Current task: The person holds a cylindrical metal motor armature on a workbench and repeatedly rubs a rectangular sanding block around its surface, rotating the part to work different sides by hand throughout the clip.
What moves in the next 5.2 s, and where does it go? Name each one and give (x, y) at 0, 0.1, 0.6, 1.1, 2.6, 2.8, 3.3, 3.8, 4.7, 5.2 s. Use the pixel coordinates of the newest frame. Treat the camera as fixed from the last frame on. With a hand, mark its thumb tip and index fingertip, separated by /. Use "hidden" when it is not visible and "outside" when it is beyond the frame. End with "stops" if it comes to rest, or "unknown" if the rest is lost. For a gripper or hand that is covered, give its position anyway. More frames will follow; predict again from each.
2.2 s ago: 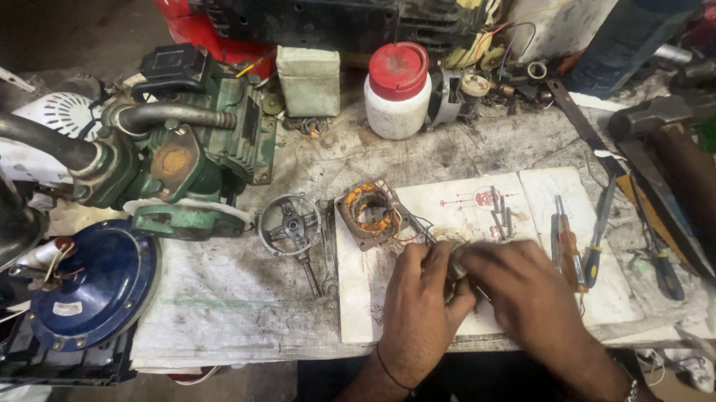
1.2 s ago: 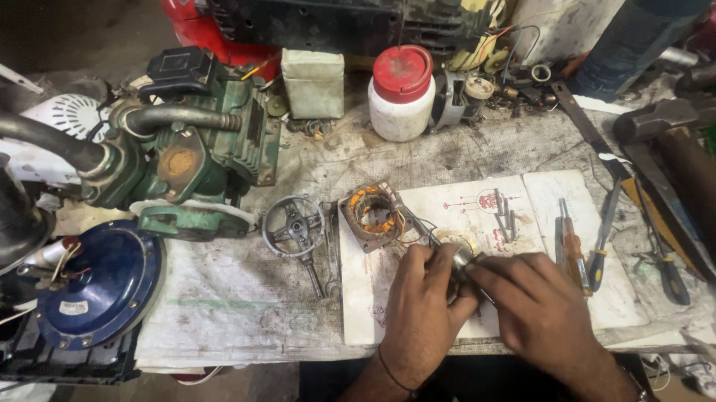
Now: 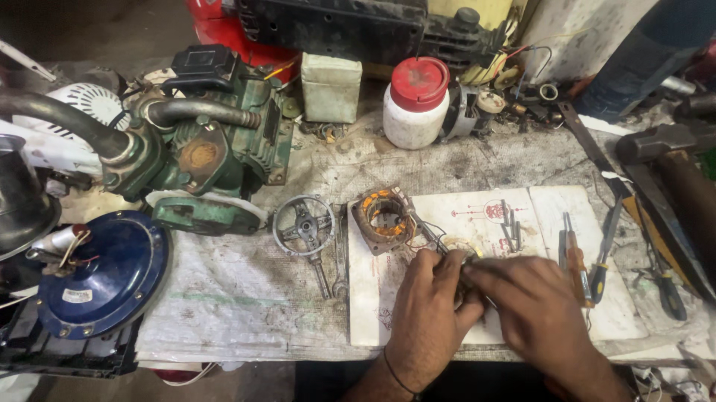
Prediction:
right hand: (502, 295)/(474, 269) (494, 289)/(485, 253) (505, 295)/(481, 262) (504, 301)/(481, 271) (499, 295)/(473, 259) (491, 302)/(466, 269) (493, 309)/(466, 275) (498, 303)/(470, 275) (503, 300)/(478, 269) (497, 301)/(473, 273)

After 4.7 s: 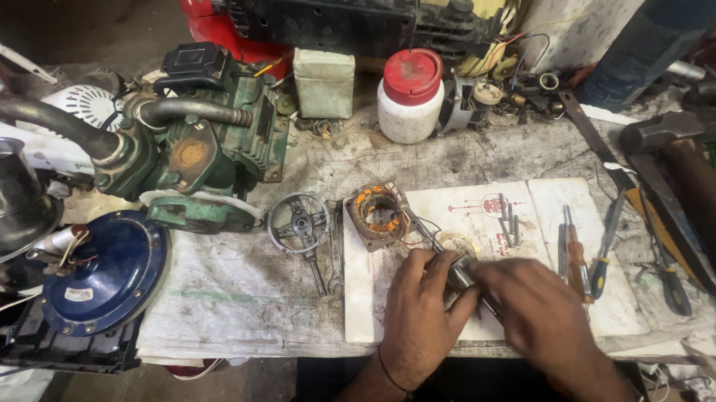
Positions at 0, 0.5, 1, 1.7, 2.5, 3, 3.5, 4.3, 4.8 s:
right hand: (505, 295)/(478, 264) (498, 297)/(473, 269) (507, 301)/(471, 274) (509, 299)/(481, 261) (514, 307)/(486, 275) (512, 308)/(481, 268) (508, 299)/(484, 265) (504, 293)/(477, 251) (499, 291)/(473, 256)

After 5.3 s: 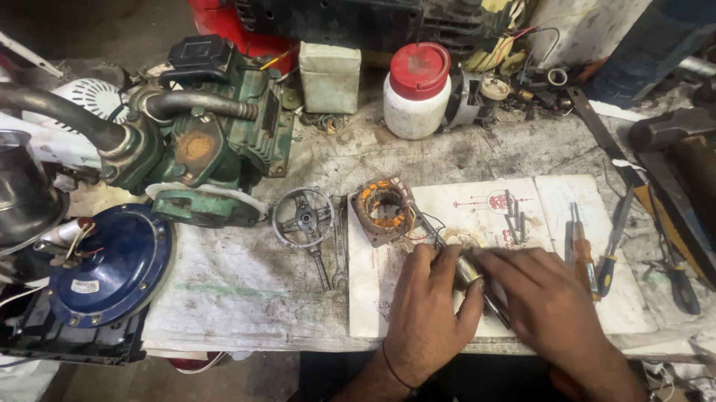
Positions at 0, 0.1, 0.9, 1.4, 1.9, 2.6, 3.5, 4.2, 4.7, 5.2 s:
dark grey rectangular sanding block: hidden (467, 269) hidden hidden hidden (471, 278) (538, 259) (537, 261) (525, 255) (538, 262)
left hand: (479, 288)/(456, 245) (477, 289)/(457, 245) (480, 293)/(457, 248) (484, 300)/(463, 248) (477, 310)/(465, 249) (484, 300)/(465, 247) (484, 292)/(462, 247) (481, 294)/(459, 249) stops
right hand: (501, 290)/(481, 253) (501, 294)/(474, 266) (500, 289)/(482, 255) (502, 299)/(483, 268) (507, 312)/(472, 286) (492, 292)/(475, 282) (570, 270)/(554, 243) (556, 260)/(544, 232) (543, 267)/(544, 237) (537, 278)/(535, 235)

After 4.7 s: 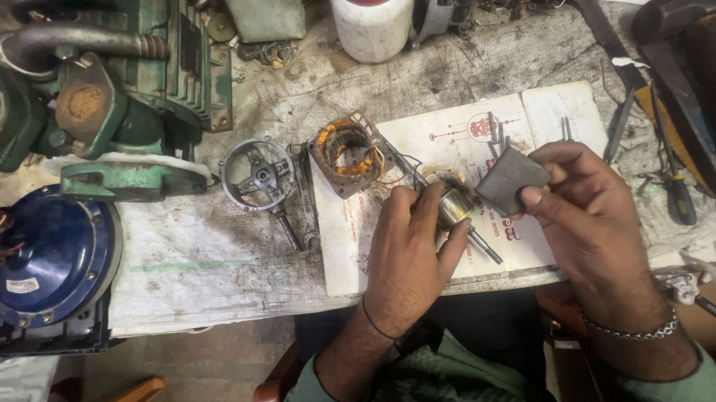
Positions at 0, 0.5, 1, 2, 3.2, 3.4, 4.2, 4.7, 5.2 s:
dark grey rectangular sanding block: (511, 182) (525, 187) (522, 225) (520, 232) (475, 217) (480, 220) hidden hidden (462, 204)
left hand: (466, 229)/(439, 185) (464, 230)/(439, 185) (464, 235)/(440, 187) (461, 232)/(437, 186) (465, 245)/(443, 184) (468, 240)/(444, 182) (473, 237)/(448, 184) (469, 238)/(451, 185) (465, 238)/(449, 185)
right hand: (531, 193)/(531, 160) (524, 204)/(522, 159) (523, 225)/(536, 226) (529, 227)/(590, 214) (470, 252)/(465, 203) (477, 237)/(469, 206) (500, 225)/(468, 204) (497, 233)/(468, 205) (485, 238)/(463, 210)

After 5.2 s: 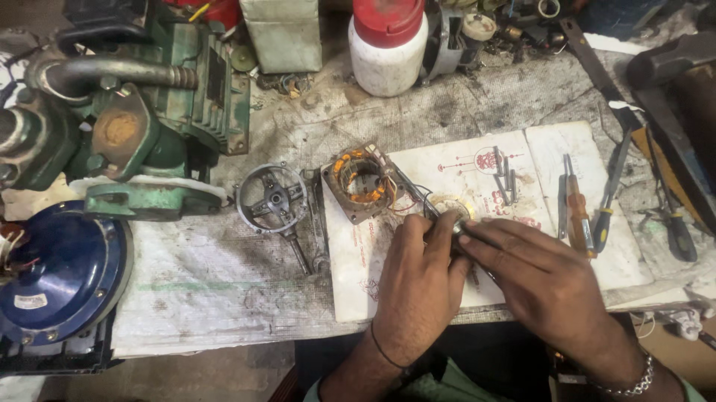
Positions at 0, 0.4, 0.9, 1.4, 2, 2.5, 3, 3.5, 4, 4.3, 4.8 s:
cylindrical metal motor armature with shaft: (459, 233) (461, 230) (460, 232) (459, 232) (460, 231) (443, 241) (444, 243) (443, 248) (445, 249) (447, 248) (452, 244)
dark grey rectangular sanding block: (467, 231) (482, 248) (486, 238) (485, 228) (482, 219) (468, 238) (469, 242) (470, 249) (474, 252) (479, 241) (482, 232)
left hand: (469, 265)/(454, 213) (460, 262)/(451, 212) (469, 262)/(451, 213) (469, 259)/(450, 211) (474, 254)/(450, 208) (437, 269)/(437, 219) (445, 269)/(443, 220) (436, 266)/(436, 221) (451, 275)/(444, 225) (455, 277)/(444, 225) (460, 273)/(447, 220)
right hand: (489, 266)/(468, 238) (479, 277)/(483, 236) (485, 269)/(481, 235) (481, 255)/(481, 224) (485, 247)/(476, 214) (474, 271)/(455, 236) (479, 273)/(454, 243) (478, 285)/(453, 254) (478, 283)/(453, 254) (495, 265)/(469, 243) (488, 261)/(469, 232)

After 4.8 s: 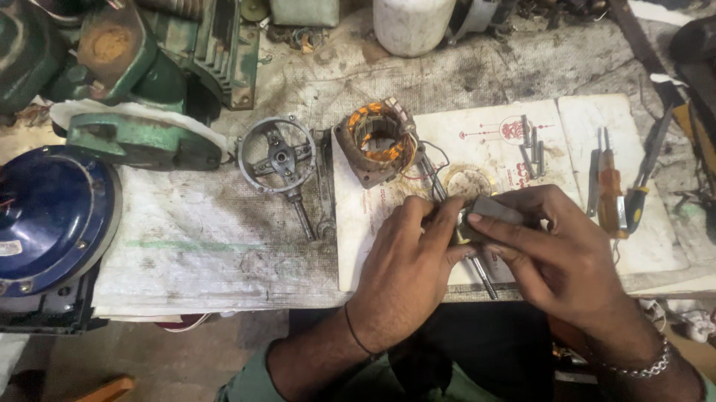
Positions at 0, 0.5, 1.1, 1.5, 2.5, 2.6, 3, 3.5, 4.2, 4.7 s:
cylindrical metal motor armature with shaft: (463, 226) (456, 227) (469, 228) (464, 227) (451, 233) (456, 229) (451, 227) (447, 228) (450, 227) (455, 222)
dark grey rectangular sanding block: (496, 216) (491, 226) (503, 209) (500, 209) (476, 235) (485, 213) (476, 222) (473, 223) (472, 230) (471, 235)
left hand: (469, 256)/(460, 199) (461, 258)/(457, 195) (467, 260)/(458, 198) (464, 258)/(456, 201) (449, 260)/(452, 201) (458, 256)/(450, 199) (453, 259)/(447, 199) (448, 259)/(444, 200) (447, 261)/(447, 199) (449, 255)/(452, 197)
right hand: (499, 247)/(482, 215) (499, 241)/(467, 236) (504, 231)/(487, 212) (504, 234)/(486, 213) (488, 261)/(457, 234) (490, 242)/(467, 211) (497, 246)/(460, 226) (495, 248)/(461, 224) (501, 251)/(457, 234) (498, 252)/(455, 237)

